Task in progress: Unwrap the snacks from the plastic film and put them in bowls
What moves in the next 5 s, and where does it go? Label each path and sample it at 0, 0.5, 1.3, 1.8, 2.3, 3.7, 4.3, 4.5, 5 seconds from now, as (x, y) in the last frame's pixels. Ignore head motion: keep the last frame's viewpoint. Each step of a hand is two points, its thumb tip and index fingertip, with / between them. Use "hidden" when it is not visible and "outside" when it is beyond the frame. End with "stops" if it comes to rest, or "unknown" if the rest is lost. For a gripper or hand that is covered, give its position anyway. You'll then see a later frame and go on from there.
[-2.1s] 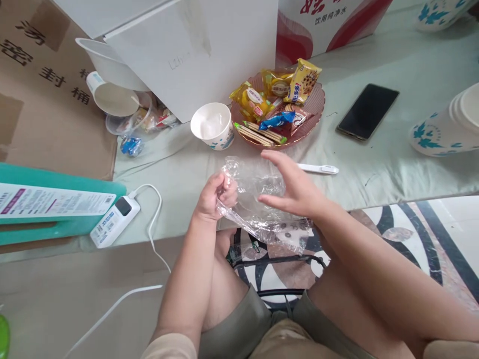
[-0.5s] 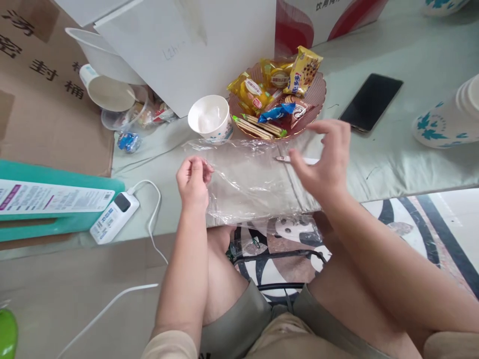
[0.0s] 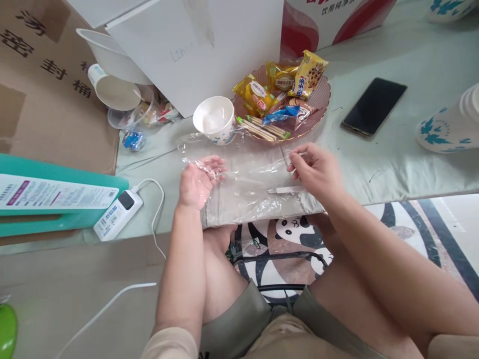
clear plastic film sheet: (245, 175) (257, 169) (265, 177) (263, 185) (255, 208) (261, 183) (260, 184) (261, 182) (263, 192)
left hand: (201, 159)/(216, 162) (209, 166)/(206, 162) (215, 173)/(207, 166) (210, 180)/(210, 161) (210, 180)/(209, 165) (261, 183)/(249, 165) (255, 183)/(252, 172) (246, 183)/(249, 170) (233, 168)/(239, 181)
right hand: (285, 155)/(290, 160) (305, 149)/(297, 145) (320, 151)/(313, 158) (308, 146)/(297, 145) (284, 219)/(277, 203) (273, 176)/(268, 174) (274, 177)/(261, 171) (277, 173)/(266, 168) (290, 177)/(281, 174)

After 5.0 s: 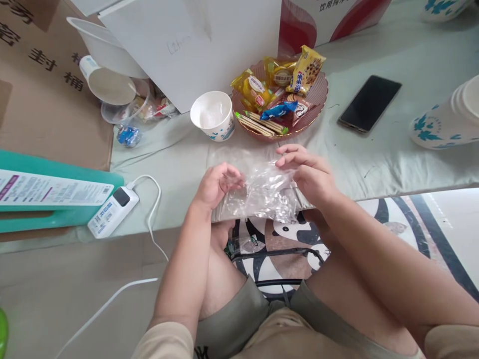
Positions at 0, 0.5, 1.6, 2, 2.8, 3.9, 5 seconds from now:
clear plastic film sheet: (260, 187) (254, 178) (261, 168) (268, 171) (191, 147) hidden (211, 113)
clear plastic film sheet: (129, 136) (129, 136) (129, 136) (129, 136) (129, 136) (129, 136) (159, 139)
blue snack packets: (129, 136) (129, 136) (129, 136) (129, 136) (129, 136) (129, 136) (156, 137)
left hand: (231, 163)/(237, 177) (234, 174)/(222, 148) (224, 161)/(225, 164) (255, 176)/(253, 161) (190, 147)/(181, 152) unknown
right hand: (288, 172)/(279, 170) (278, 166)/(278, 152) (283, 160)/(290, 157) (269, 172)/(279, 171) (270, 165)/(270, 164) (280, 149)/(278, 160) (264, 163)/(262, 173)

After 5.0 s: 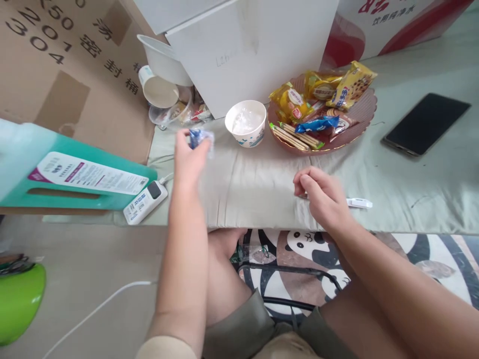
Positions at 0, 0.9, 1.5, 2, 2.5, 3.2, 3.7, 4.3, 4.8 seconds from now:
clear plastic film sheet: (201, 142) (275, 178) (270, 175) (282, 179) (277, 179) (267, 180) (282, 185) (277, 202) (279, 205)
blue snack packets: (198, 140) (275, 178) (269, 175) (281, 180) (286, 184) (273, 182) (277, 185) (276, 190) (274, 188)
white craft knife: (355, 202) (287, 184) (311, 183) (352, 180) stops
left hand: (213, 139)/(197, 133) (275, 190)/(275, 162) (271, 187)/(264, 162) (283, 190)/(276, 173) (257, 164)/(253, 171) (229, 167)/(221, 159) (259, 183)/(263, 183) (270, 223)/(270, 227) (260, 199)/(262, 178)
right hand: (298, 176)/(295, 186) (290, 187)/(293, 200) (315, 185)/(321, 199) (318, 183)/(314, 173) (302, 194)/(290, 176) (328, 179)/(320, 174) (309, 185)/(305, 191) (306, 207)/(311, 216) (296, 195)/(294, 187)

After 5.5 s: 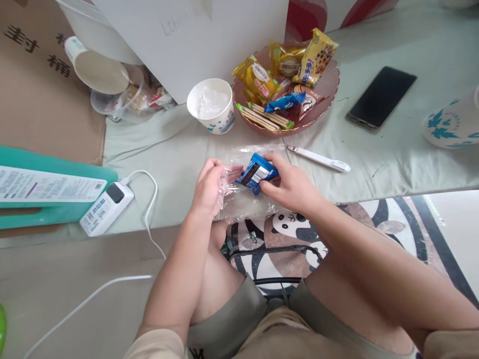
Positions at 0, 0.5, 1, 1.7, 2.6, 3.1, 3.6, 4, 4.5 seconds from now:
clear plastic film sheet: (247, 192) (249, 180) (261, 179) (254, 188) (263, 175) (266, 165) (260, 165) (255, 159) (268, 180)
blue snack packets: (257, 174) (265, 167) (297, 71) stops
left hand: (228, 165)/(220, 169) (220, 158)/(213, 161) (228, 160)/(220, 162) (222, 160)/(221, 165) (214, 166)/(208, 152) (209, 159)/(200, 151) (207, 153)/(206, 152) (200, 152)/(196, 150) (190, 150)/(192, 162)
right hand: (262, 184)/(257, 163) (277, 170)/(273, 164) (318, 94)/(311, 74) (284, 161)/(279, 161) (302, 139)/(304, 149) (300, 155)/(305, 150) (301, 154)/(305, 154) (304, 147)/(308, 146) (318, 155)/(327, 163)

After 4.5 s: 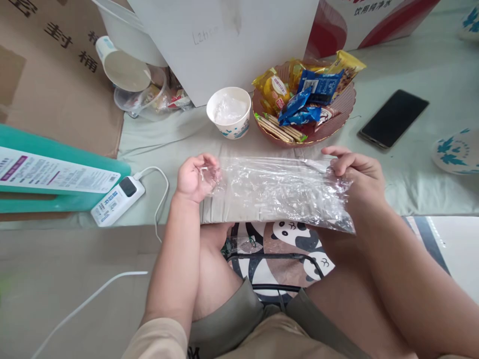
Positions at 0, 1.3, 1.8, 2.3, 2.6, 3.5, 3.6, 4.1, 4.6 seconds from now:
clear plastic film sheet: (281, 189) (274, 175) (273, 186) (274, 191) (274, 186) (276, 187) (278, 189) (283, 173) (270, 182)
left hand: (208, 153)/(208, 165) (261, 181)/(269, 172) (258, 182)/(254, 184) (255, 183)/(255, 173) (263, 183)/(260, 171) (253, 175)/(252, 174) (246, 170)/(249, 180) (247, 164)/(237, 160) (266, 182)/(263, 173)
right hand: (331, 171)/(340, 179) (286, 175)/(289, 177) (292, 182)/(286, 182) (283, 181)/(293, 150) (285, 180)/(298, 149) (295, 179)/(292, 173) (300, 179)/(297, 180) (288, 178)/(296, 177) (271, 190)/(276, 171)

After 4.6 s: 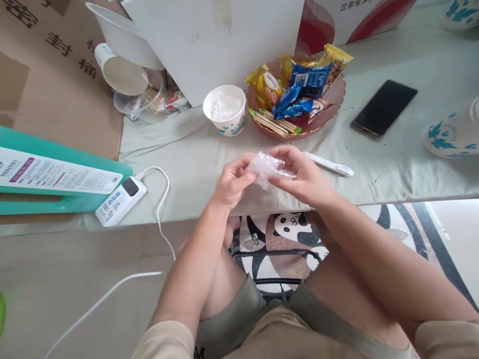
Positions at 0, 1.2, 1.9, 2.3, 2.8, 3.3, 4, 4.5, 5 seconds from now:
clear plastic film sheet: (266, 170) (208, 126) (217, 122) (223, 120) stops
clear plastic bowl: (139, 97) (139, 97) (134, 135) stops
film-wrapped yellow snack: hidden (104, 103) (135, 139) (152, 137) (152, 137) (152, 137) (152, 137) (124, 132) (280, 148)
left hand: (263, 172)/(259, 165) (156, 141)/(167, 149) (188, 147)/(184, 152) (188, 147)/(186, 148) (182, 143)/(182, 146) (247, 136)/(246, 143) (203, 142)/(201, 150) (177, 148)/(174, 161) (250, 155)/(246, 150)
right hand: (268, 179)/(272, 161) (190, 117)/(190, 111) (159, 140)/(159, 148) (198, 129)/(203, 127) unknown

